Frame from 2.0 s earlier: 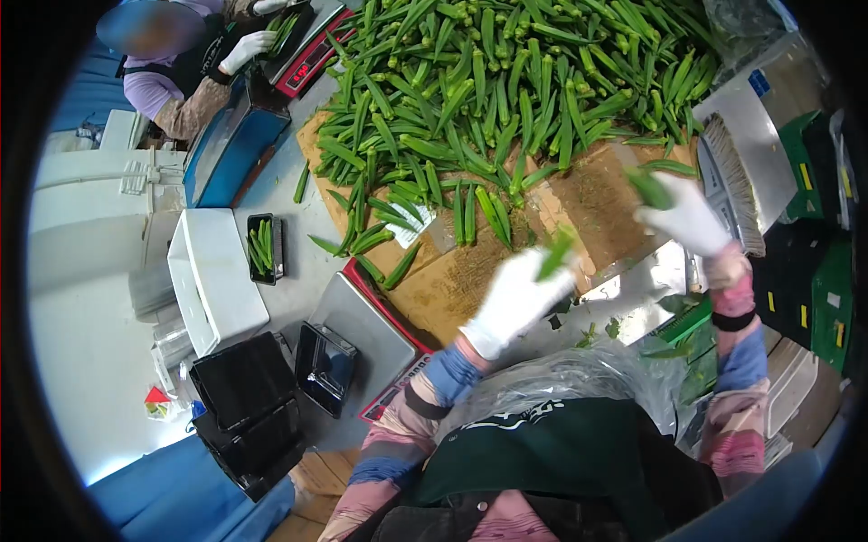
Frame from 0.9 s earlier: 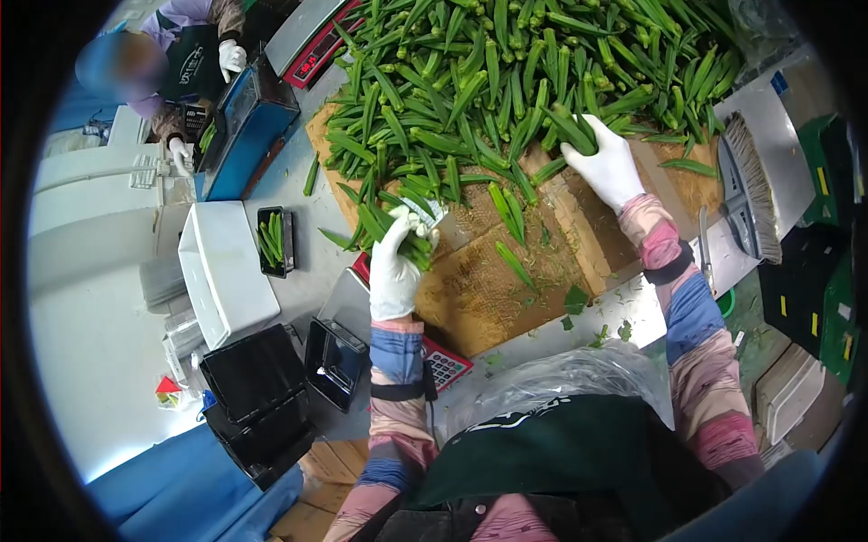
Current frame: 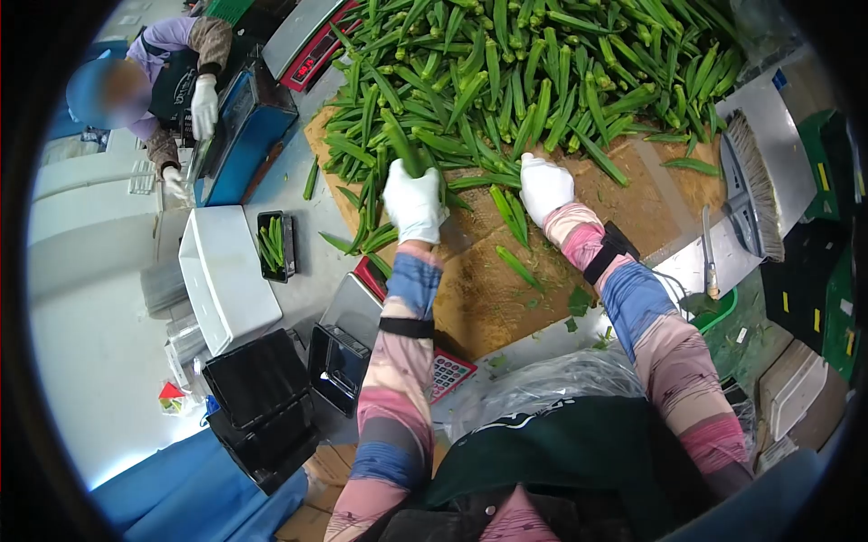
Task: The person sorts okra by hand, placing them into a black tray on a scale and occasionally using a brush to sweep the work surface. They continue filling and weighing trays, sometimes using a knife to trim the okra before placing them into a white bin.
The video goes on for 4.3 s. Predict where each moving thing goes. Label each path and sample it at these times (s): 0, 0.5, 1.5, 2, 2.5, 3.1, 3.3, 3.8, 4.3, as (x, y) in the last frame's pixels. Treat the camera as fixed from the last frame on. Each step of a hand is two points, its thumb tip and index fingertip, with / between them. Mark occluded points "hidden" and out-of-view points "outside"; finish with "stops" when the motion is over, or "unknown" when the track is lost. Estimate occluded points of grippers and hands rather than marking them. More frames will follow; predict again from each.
bunch of okra: (408, 156) (463, 241) (499, 323) (373, 358) (326, 382) stops
small handful of okra: (546, 200) (551, 227) (549, 307) (383, 368) hidden hidden hidden hidden hidden
okra pod: (517, 266) (517, 266) (517, 266) (517, 266) (517, 266) (517, 266) (431, 299) (370, 384) (370, 384)
okra pod: (414, 267) (414, 267) (414, 267) (414, 267) (414, 267) (414, 267) (414, 267) (413, 267) (397, 275)
left hand: (432, 168)/(417, 165) (487, 247)/(490, 228) (532, 335)/(521, 304) (394, 393)/(376, 366) (326, 399)/(300, 375) (331, 408)/(313, 397) (337, 400)/(316, 388) (340, 402)/(316, 389) (315, 411)/(302, 405)
right hand: (530, 174)/(531, 168) (539, 240)/(532, 225) (533, 324)/(537, 293) (391, 394)/(404, 333) (461, 308)/(455, 287) (550, 260)/(555, 251) (465, 310)/(462, 302) (437, 267)/(418, 253) (422, 300)/(421, 287)

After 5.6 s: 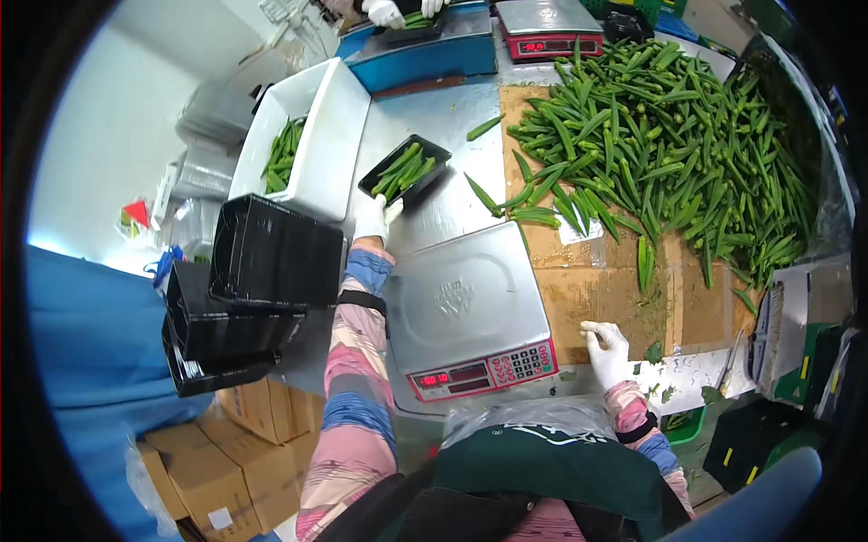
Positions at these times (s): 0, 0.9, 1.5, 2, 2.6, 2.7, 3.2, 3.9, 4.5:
black plastic tray: hidden hidden (420, 289) (438, 300) stops
pair of okra pods: (644, 263) (644, 263) (644, 263) (649, 258) (647, 301) (647, 326) (650, 331) (646, 348) (439, 303)
left hand: (382, 196)/(385, 193) (225, 249)/(228, 244) (458, 354)/(453, 337) (521, 358)/(518, 337) (547, 360)/(548, 343) (555, 362)/(557, 345) (639, 367)/(636, 346) (648, 366)/(651, 348) (433, 318)/(428, 293)
right hand: (590, 334)/(585, 327) (605, 366)/(602, 359) (650, 307)/(653, 304) (650, 275)/(654, 281) (663, 319)/(655, 331) (662, 325)/(657, 337) (651, 353)/(652, 369) (620, 369)/(613, 389) (704, 349)/(698, 348)

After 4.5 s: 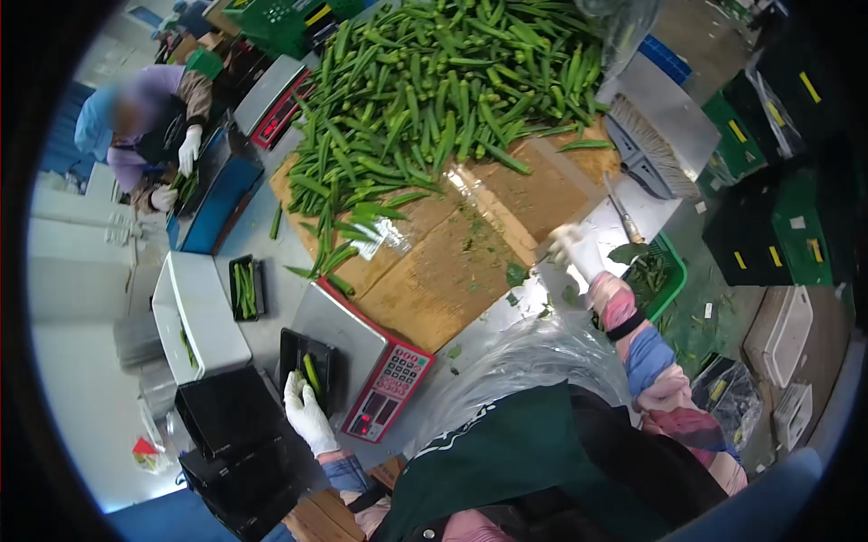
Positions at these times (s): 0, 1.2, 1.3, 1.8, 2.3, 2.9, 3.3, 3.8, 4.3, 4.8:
wooden-handled knife: (621, 210) (441, 356) (373, 369) (275, 457) (318, 432) (317, 433) (322, 437) (318, 448) stops
gray brush: (646, 149) (646, 149) (646, 149) (646, 149) (646, 149) (637, 129) (643, 150) (453, 292) (441, 324) (630, 290)
left hand: (305, 387)/(292, 373) (422, 343)/(421, 316) (393, 363)/(403, 335) (295, 457)/(293, 451) (333, 440)/(328, 448) (333, 439)/(319, 444) (343, 444)/(337, 450) (339, 448)/(332, 452) (332, 443)/(332, 447) (328, 447)/(334, 449)
right hand: (560, 230)/(556, 233) (433, 318)/(430, 325) (403, 359)/(403, 363) (423, 359)/(421, 354) (592, 192)/(613, 175) (656, 162)/(663, 142) (640, 189)/(652, 172) (470, 292)/(489, 283) (448, 319)/(470, 304) (627, 273)/(630, 272)

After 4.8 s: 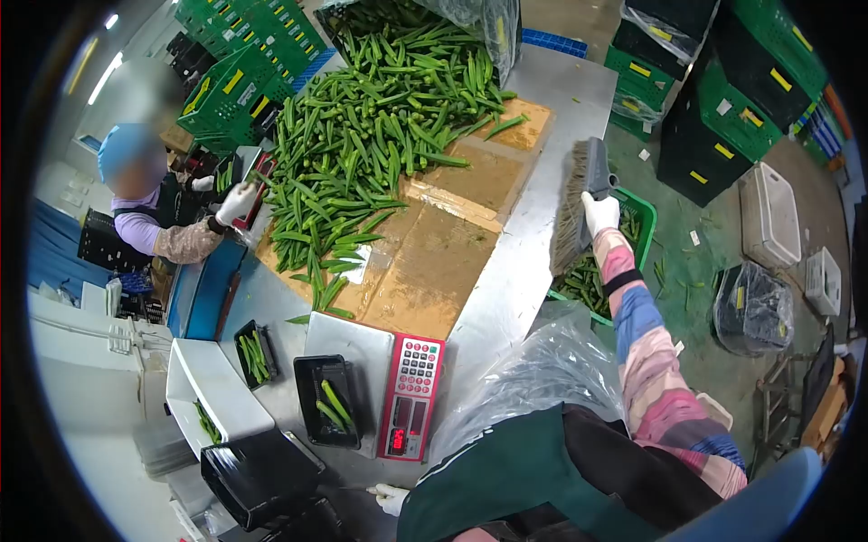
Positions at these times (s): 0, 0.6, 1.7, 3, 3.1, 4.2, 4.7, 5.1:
gray brush: (583, 201) (513, 222) (624, 112) (577, 113) stops
large bunch of okra: hidden hidden hidden (378, 154) (377, 148) (423, 201) (441, 214) (442, 218)
okra pod: hidden hidden hidden hidden hidden (465, 267) (465, 275) (469, 364)
left hand: (373, 486)/(381, 491) (372, 481)/(381, 489) (428, 439)/(417, 451) (351, 137)/(340, 155) (352, 136)/(346, 154) (432, 234)/(398, 226) (464, 288)/(447, 277) (475, 364)/(458, 380)
right hand: (575, 192)/(580, 194) (519, 211)/(531, 205) (624, 120)/(634, 114) (388, 131)/(384, 142) (378, 131)/(373, 144) (441, 220)/(418, 199) (478, 211)/(461, 200) (434, 267)/(436, 259)

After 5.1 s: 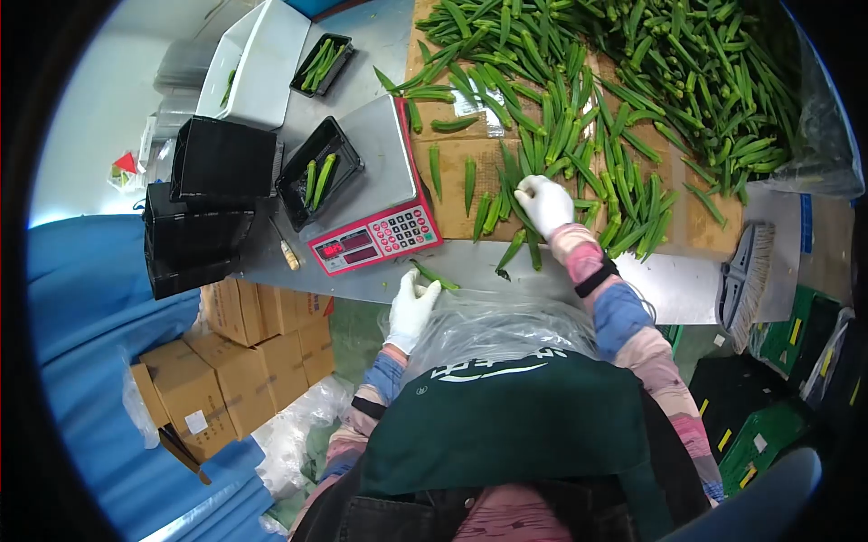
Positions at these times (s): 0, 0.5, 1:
okra pod: (435, 276) (430, 269) (453, 254)
left hand: (436, 285)/(416, 273) (443, 275)/(430, 267) (444, 224)/(471, 226)
right hand: (515, 196)/(525, 191) (652, 325)/(656, 317) (518, 229)/(525, 213)

